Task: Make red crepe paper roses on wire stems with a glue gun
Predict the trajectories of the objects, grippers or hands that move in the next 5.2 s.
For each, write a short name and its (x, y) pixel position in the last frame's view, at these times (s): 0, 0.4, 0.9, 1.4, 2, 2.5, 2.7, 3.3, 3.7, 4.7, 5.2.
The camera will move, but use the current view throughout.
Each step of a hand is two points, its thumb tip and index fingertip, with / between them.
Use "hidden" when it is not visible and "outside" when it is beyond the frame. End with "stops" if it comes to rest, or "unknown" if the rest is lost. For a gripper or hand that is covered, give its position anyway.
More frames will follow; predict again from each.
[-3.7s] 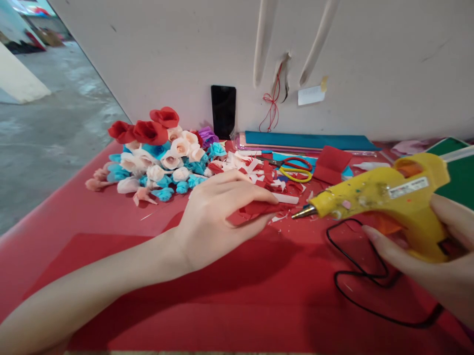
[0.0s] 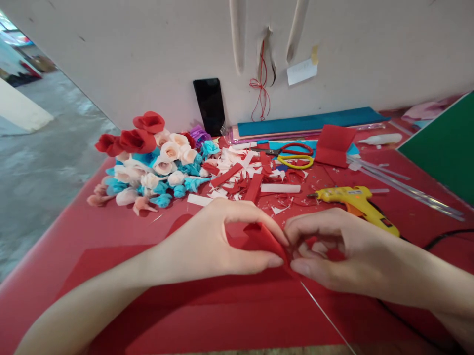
red crepe paper rose on wire stem: (269, 242) (268, 234) (266, 231) (265, 231) (266, 230) (267, 233) (267, 236) (266, 229) (264, 223) stops
left hand: (276, 260)/(283, 253) (276, 250)/(282, 243) (275, 248)/(280, 234) (273, 245)/(281, 232) (276, 247)/(280, 232) (278, 247)/(283, 237) (278, 247)/(284, 238) (275, 244)/(282, 229) (279, 238)/(281, 224) (278, 238)/(280, 228) (279, 239)/(280, 229)
right hand: (291, 264)/(296, 267) (290, 256)/(288, 260) (287, 246)/(290, 257) (289, 247)/(289, 252) (288, 242)/(289, 248) (286, 243)/(289, 248) (290, 248)/(288, 248) (294, 249)/(286, 246) (304, 234)/(296, 230) (303, 244)/(299, 242) (297, 242)/(298, 247)

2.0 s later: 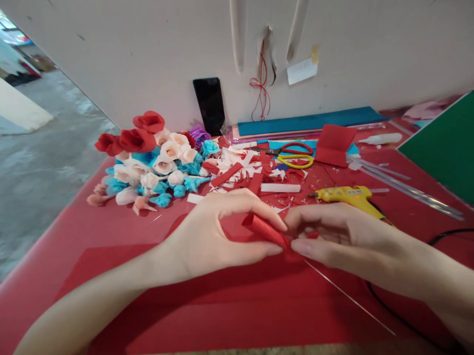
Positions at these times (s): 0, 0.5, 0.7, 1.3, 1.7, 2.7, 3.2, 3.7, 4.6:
red crepe paper rose on wire stem: (266, 230) (267, 232) (268, 235) (266, 228) (264, 223) (264, 223) (263, 222) (260, 217) (261, 218)
left hand: (276, 246)/(280, 231) (278, 247)/(283, 237) (278, 247)/(284, 237) (275, 243)/(282, 229) (279, 238)/(281, 223) (279, 237)/(280, 228) (279, 239)/(280, 229) (275, 232)/(278, 216) (272, 226)/(280, 216)
right hand: (288, 241)/(289, 247) (286, 242)/(289, 247) (290, 248)/(288, 248) (294, 248)/(286, 245) (304, 233)/(296, 230) (303, 243)/(299, 242) (298, 242)/(298, 246) (323, 215)/(332, 230) (302, 226)/(298, 220)

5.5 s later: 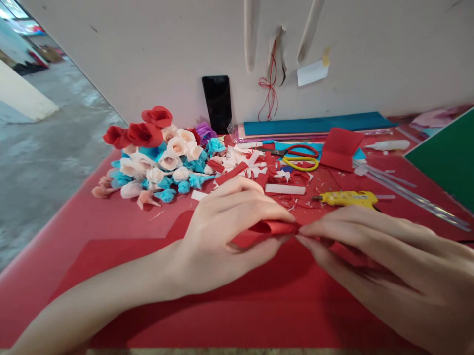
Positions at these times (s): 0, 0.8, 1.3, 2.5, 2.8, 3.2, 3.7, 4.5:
red crepe paper rose on wire stem: (273, 228) (272, 221) (271, 223) (274, 224) (276, 222) (286, 216) stops
left hand: (284, 231)/(294, 225) (289, 234)/(295, 218) (289, 237)/(291, 223) (292, 238)/(302, 225) (290, 240)/(297, 218) (289, 243)/(298, 195) (290, 238)/(296, 193) (290, 239)/(293, 196)
right hand: (324, 230)/(320, 240) (331, 242)/(319, 239) (334, 255)/(329, 255) (333, 219)/(316, 210) (311, 235)/(298, 242) (302, 243)/(297, 247) (298, 251)/(295, 247) (298, 244)/(290, 241)

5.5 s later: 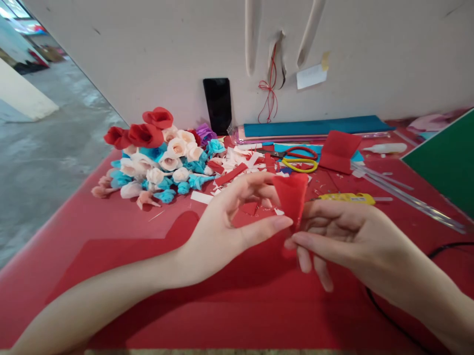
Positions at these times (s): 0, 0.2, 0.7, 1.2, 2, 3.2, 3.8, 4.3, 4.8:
red crepe paper rose on wire stem: (291, 197) (286, 198) (286, 198) (290, 192) (298, 196) (299, 195) (298, 200) (308, 190) (302, 190)
left hand: (288, 222)/(282, 184) (294, 231)/(285, 213) (280, 208)/(275, 221) (278, 210)/(282, 202) (282, 215)/(280, 217) (282, 218)/(278, 222) (277, 217)/(276, 222) (275, 214)/(273, 218) (267, 196)/(265, 204)
right hand: (288, 244)/(291, 240) (280, 239)/(286, 232) (277, 241)/(283, 232) (279, 231)/(278, 222) (278, 233)/(278, 217) (280, 226)/(275, 212) (274, 236)/(278, 218) (289, 220)/(282, 213) (290, 219)/(281, 220)

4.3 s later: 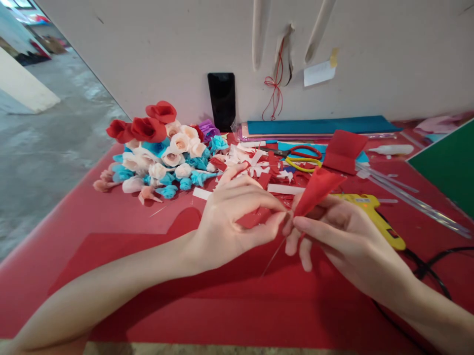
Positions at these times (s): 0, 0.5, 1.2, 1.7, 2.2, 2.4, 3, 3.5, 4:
red crepe paper rose on wire stem: (317, 189) (311, 188) (299, 185) (307, 185) (304, 188) (302, 188) (314, 186) (318, 188) (317, 189)
left hand: (282, 212)/(279, 217) (273, 194)/(271, 202) (272, 205)/(279, 206) (278, 207)/(281, 207) (279, 206)/(277, 206) (274, 205)/(272, 203) (278, 210)/(282, 208) (275, 205)/(275, 204) (277, 205)/(278, 205)
right hand: (296, 219)/(289, 212) (297, 218)/(288, 219) (294, 212)/(296, 222) (296, 215)/(292, 210) (296, 216)/(295, 218) (294, 216)/(295, 222) (294, 216)/(292, 209) (297, 216)/(288, 202) (294, 216)/(287, 207)

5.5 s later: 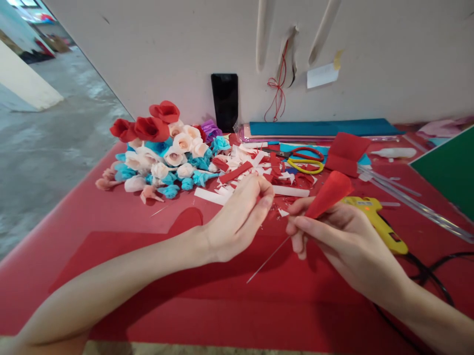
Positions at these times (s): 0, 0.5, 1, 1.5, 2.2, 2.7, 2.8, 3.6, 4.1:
red crepe paper rose on wire stem: (328, 194) (319, 187) (316, 192) (316, 194) (317, 194) (317, 194) (324, 190) (346, 207) (347, 185)
left hand: (268, 194)/(270, 206) (274, 212)/(267, 210) (286, 221)/(296, 219) (286, 221)/(297, 221) (288, 224)/(298, 223) (287, 218)/(297, 221) (286, 218)/(298, 216) (285, 226)/(289, 224) (276, 204)/(277, 209)
right hand: (297, 219)/(292, 215) (296, 207)/(291, 207) (292, 221)/(294, 228) (294, 225)/(296, 234) (292, 224)/(295, 236) (291, 224)/(293, 232) (295, 220)/(295, 223) (293, 224)/(306, 234) (308, 210)/(308, 214)

